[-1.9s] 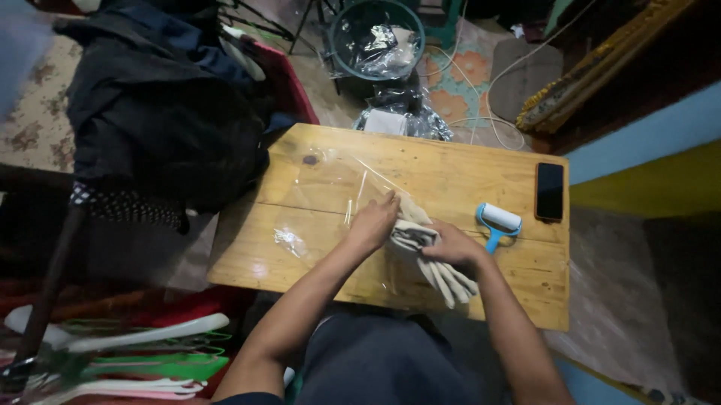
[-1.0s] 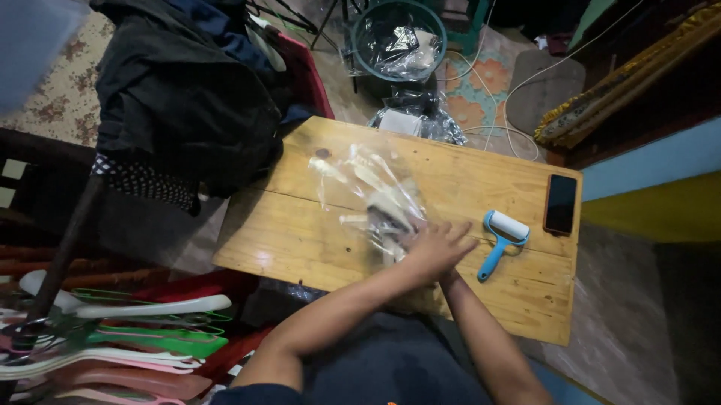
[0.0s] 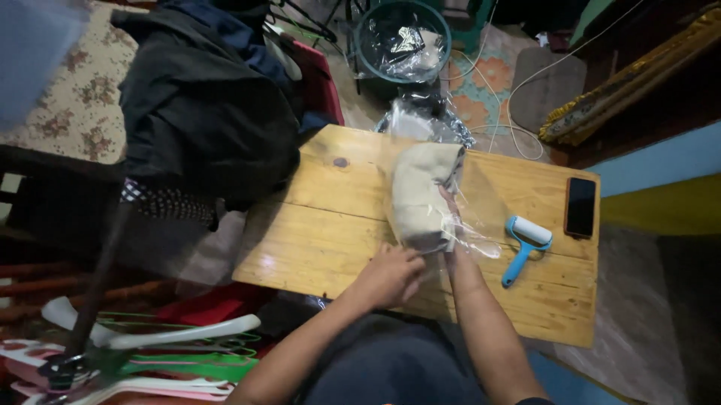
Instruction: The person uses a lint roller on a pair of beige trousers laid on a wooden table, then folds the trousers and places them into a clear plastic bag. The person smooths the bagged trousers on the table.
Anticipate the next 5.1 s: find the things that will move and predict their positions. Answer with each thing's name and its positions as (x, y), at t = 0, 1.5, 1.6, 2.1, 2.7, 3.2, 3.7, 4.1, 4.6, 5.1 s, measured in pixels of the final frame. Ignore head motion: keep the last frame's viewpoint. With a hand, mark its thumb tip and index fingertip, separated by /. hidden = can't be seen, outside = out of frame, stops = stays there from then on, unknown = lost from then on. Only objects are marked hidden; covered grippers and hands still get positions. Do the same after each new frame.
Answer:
folded beige trousers: (424, 196) (425, 177) (425, 179) (398, 182) (390, 188) (392, 190) (397, 193) (396, 196) (396, 204) (408, 213)
clear plastic bag: (430, 194) (422, 184) (422, 184) (397, 183) (390, 187) (393, 190) (395, 195) (393, 200) (395, 204) (413, 214)
left hand: (415, 282)/(417, 270) (396, 228)/(411, 212) (396, 230)/(411, 219) (415, 248)/(414, 247) (400, 253)/(400, 250) (386, 261)/(390, 257) (380, 238)/(347, 234) (379, 257)/(371, 252) (368, 242)/(360, 247) (363, 201)/(355, 213)
right hand: (425, 205)/(429, 186) (409, 191)/(426, 175) (410, 192)/(423, 177) (389, 189)/(408, 167) (415, 192)/(426, 170) (415, 220)/(434, 197) (454, 231)/(461, 232) (437, 226)/(447, 226) (451, 229)/(452, 230) (486, 200)/(483, 206)

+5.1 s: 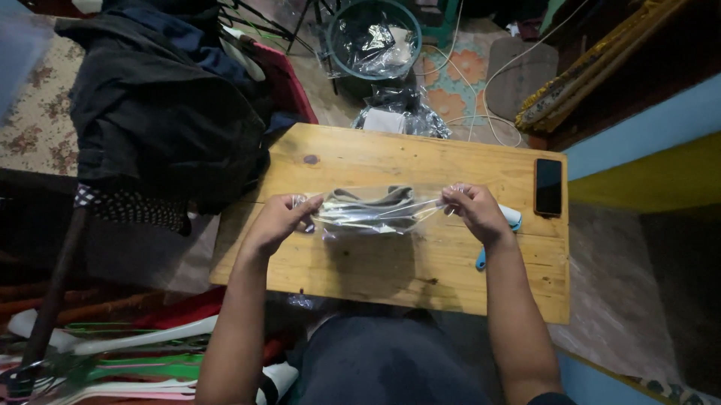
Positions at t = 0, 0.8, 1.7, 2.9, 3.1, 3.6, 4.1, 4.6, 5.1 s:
folded beige trousers: (368, 210) (366, 224) (375, 186) (373, 214) stops
clear plastic bag: (374, 210) (375, 226) (375, 184) (374, 215) stops
left hand: (322, 201)/(316, 214) (353, 248)/(344, 215) (340, 184)/(336, 177) (325, 216)/(318, 216) (336, 216)/(333, 200) (377, 220)/(373, 192) (370, 217)/(367, 189) stops
right hand: (445, 192)/(443, 198) (451, 201)/(446, 210) (413, 182)/(424, 179) (420, 213)/(422, 211) (417, 215)/(422, 214) (423, 212)/(430, 211) (370, 212)/(382, 185) stops

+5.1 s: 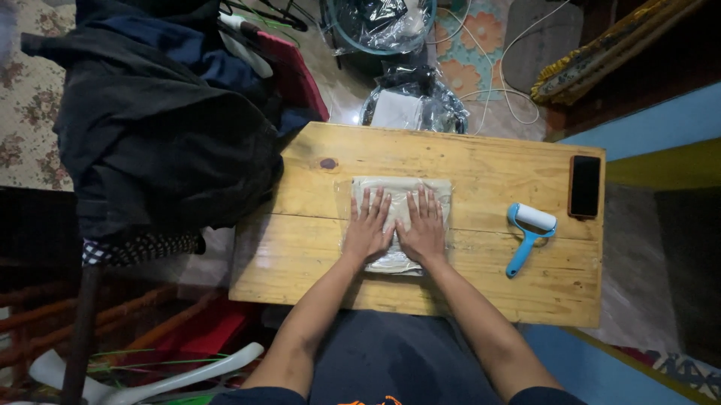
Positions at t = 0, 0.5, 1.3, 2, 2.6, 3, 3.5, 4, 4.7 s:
left hand: (395, 227)/(390, 196) (396, 227)/(391, 196) (396, 227)/(391, 197) (396, 228)/(390, 196) (389, 242)/(392, 205) (350, 272)/(364, 244) (350, 244)/(368, 241) (353, 230)/(360, 225) (363, 195)/(349, 192)
right hand: (396, 222)/(407, 193) (395, 223)/(407, 193) (396, 224)/(408, 194) (424, 249)/(426, 224) (439, 279)/(415, 249) (445, 275)/(425, 243) (448, 244)/(424, 236) (452, 228)/(447, 216) (451, 202)/(456, 200)

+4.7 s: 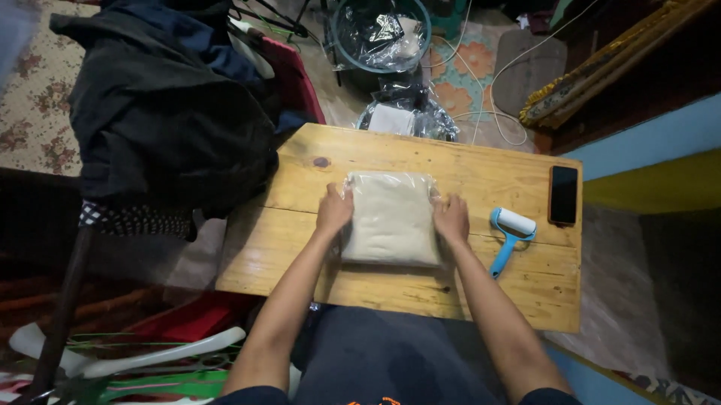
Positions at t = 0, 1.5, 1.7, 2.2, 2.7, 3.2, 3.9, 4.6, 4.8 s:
left hand: (351, 189)/(338, 187) (386, 216)/(384, 188) (387, 216)/(384, 188) (386, 216)/(384, 188) (386, 217)/(384, 189) (386, 217)/(383, 189) (373, 217)/(365, 190) (359, 201)/(338, 193) (364, 201)/(343, 195)
right hand: (436, 201)/(441, 200) (386, 216)/(394, 190) (386, 217)/(395, 189) (386, 217)/(395, 190) (386, 217)/(395, 190) (387, 217)/(395, 191) (387, 217)/(396, 191) (445, 207)/(454, 201) (444, 207)/(440, 206)

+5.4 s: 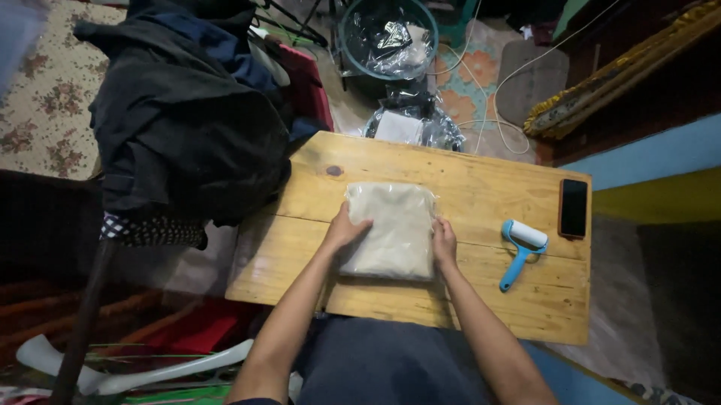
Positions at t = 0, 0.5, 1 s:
left hand: (372, 222)/(348, 206) (363, 214)/(341, 197) (368, 193)/(356, 185)

